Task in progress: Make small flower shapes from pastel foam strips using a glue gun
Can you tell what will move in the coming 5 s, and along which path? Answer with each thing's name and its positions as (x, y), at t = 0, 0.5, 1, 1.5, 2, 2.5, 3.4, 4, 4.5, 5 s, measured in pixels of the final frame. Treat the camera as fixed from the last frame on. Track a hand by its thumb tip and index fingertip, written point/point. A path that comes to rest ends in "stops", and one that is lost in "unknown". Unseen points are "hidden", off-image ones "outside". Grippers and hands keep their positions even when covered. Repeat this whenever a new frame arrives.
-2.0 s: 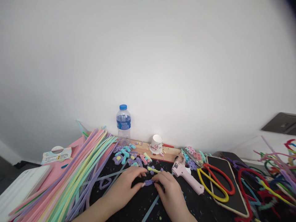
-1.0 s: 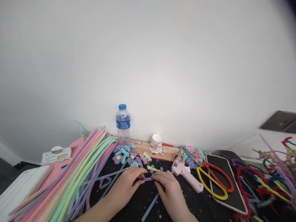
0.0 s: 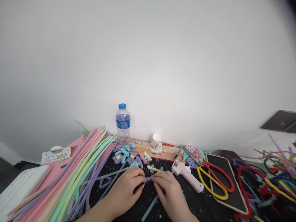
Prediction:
left hand: (142, 183)/(149, 186) (138, 178)/(144, 179) (141, 178)/(145, 179) (143, 179)/(144, 181) (143, 179)/(143, 182) (144, 179)/(144, 180) (143, 178)/(144, 179) (144, 178)/(145, 181) (143, 179)/(146, 182) (141, 175)/(146, 175)
right hand: (157, 182)/(150, 181) (157, 182)/(149, 183) (157, 182)/(149, 184) (159, 181)/(152, 183) (159, 181)/(152, 181) (167, 172)/(163, 176) (158, 183)/(152, 188) (158, 183)/(151, 187) (159, 182)/(152, 181) (158, 185)/(147, 178)

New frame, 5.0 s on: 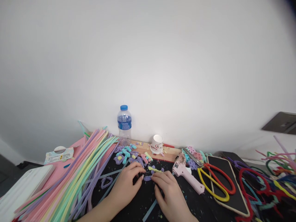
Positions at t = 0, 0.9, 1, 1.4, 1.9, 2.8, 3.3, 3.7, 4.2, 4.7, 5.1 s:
short thick purple strip: hidden hidden hidden hidden hidden outside outside (150, 205) (152, 196) (154, 198) (155, 199)
left hand: (142, 175)/(147, 176) (133, 200)/(146, 179) (134, 192)/(154, 209) (146, 176)/(149, 187) (151, 191)/(156, 193) (149, 201)/(142, 207) outside (149, 204)/(150, 200) (153, 202)/(151, 200) (156, 205)/(152, 203) (153, 204)/(151, 213)
right hand: (159, 186)/(148, 179) (159, 186)/(149, 180) (159, 186)/(149, 180) (159, 185)/(149, 180) (159, 185)/(152, 173) (164, 179)/(171, 192) (165, 178)/(171, 192) (153, 196)/(155, 206) (156, 189)/(158, 200) (156, 187)/(161, 201) (156, 187)/(161, 200)

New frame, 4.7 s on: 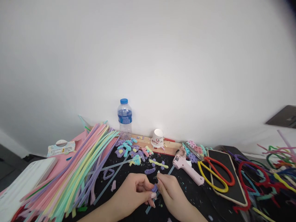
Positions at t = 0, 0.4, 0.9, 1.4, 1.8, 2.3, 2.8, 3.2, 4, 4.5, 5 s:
short thick purple strip: (155, 189) (156, 189) (155, 189) (150, 181) (150, 187) (150, 181) (150, 185) (151, 182) (152, 176) stops
left hand: (157, 195)/(152, 193) (154, 194)/(152, 202) (156, 198)/(153, 203) (155, 184)/(149, 195) (148, 177)/(141, 186) (146, 183)/(147, 186) (147, 186)/(151, 189) (151, 186)/(148, 190) (151, 185)/(155, 189) (151, 185)/(152, 188) (150, 183)/(151, 186)
right hand: (156, 179)/(161, 191) (156, 178)/(162, 190) (155, 179)/(162, 191) (161, 172)/(158, 177) (166, 169)/(165, 175) (162, 171)/(158, 169) (170, 164)/(167, 167) (165, 168)/(160, 168) (159, 170)/(154, 171) (160, 172)/(153, 168) (160, 171)/(153, 170)

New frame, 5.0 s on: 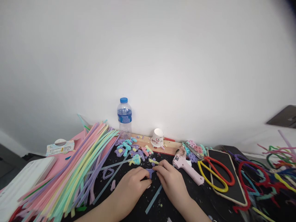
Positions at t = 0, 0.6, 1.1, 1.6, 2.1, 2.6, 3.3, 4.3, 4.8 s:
left hand: (149, 183)/(151, 186) (149, 183)/(151, 187) (148, 182)/(153, 186) (147, 182)/(153, 186) (147, 183)/(152, 186) (147, 180)/(153, 178) (141, 170)/(148, 167) (144, 172)/(150, 166) (145, 171)/(149, 164)
right hand: (160, 171)/(153, 170) (160, 171)/(152, 170) (166, 166)/(160, 162) (175, 167)/(171, 159) (189, 173)/(188, 159) (191, 171)/(190, 159) (189, 170)/(188, 158) stops

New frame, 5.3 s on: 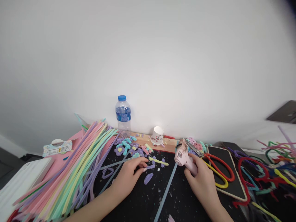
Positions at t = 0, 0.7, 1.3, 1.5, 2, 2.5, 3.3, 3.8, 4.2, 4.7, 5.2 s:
short thick purple strip: (148, 178) (148, 178) (148, 176) (149, 175) (145, 175) (146, 172) (146, 176) stops
pink glue gun: (185, 160) (185, 160) (185, 160) (185, 159) (185, 160) (185, 160) (187, 159) (186, 160) (186, 160) (194, 164) (178, 175)
left hand: (144, 167)/(149, 162) (146, 168)/(153, 173) (148, 177)/(154, 174) (148, 177)/(153, 176) (144, 175)/(148, 174) (146, 172)/(150, 172) (141, 165)/(146, 165) (144, 167)/(148, 170) (147, 170)/(152, 170) (145, 166)/(150, 167) (147, 165)/(146, 163)
right hand: (189, 168)/(188, 155) (188, 168)/(188, 155) (189, 168)/(188, 155) (189, 167)/(188, 155) (189, 167)/(188, 155) (189, 167)/(188, 155) (189, 167)/(189, 155) (189, 167)/(188, 155) (189, 167)/(188, 155) (187, 167)/(185, 157) (175, 182)/(174, 176)

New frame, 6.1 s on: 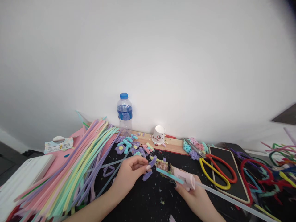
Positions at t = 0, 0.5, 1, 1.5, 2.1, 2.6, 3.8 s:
pink glue gun: (179, 176) (183, 177) (185, 178) (184, 178) (185, 178) (184, 179) (191, 175)
left hand: (151, 166)/(148, 164) (150, 164)/(148, 163) (150, 164)/(147, 163) (148, 166)/(147, 162) (148, 166)/(147, 163) (148, 166)/(146, 162) (145, 163)/(144, 158)
right hand: (176, 181)/(174, 179) (177, 182)/(176, 177) (177, 182)/(176, 179) (177, 184)/(177, 181) (177, 183)/(175, 180) (176, 185)/(177, 176) (181, 177)/(178, 175)

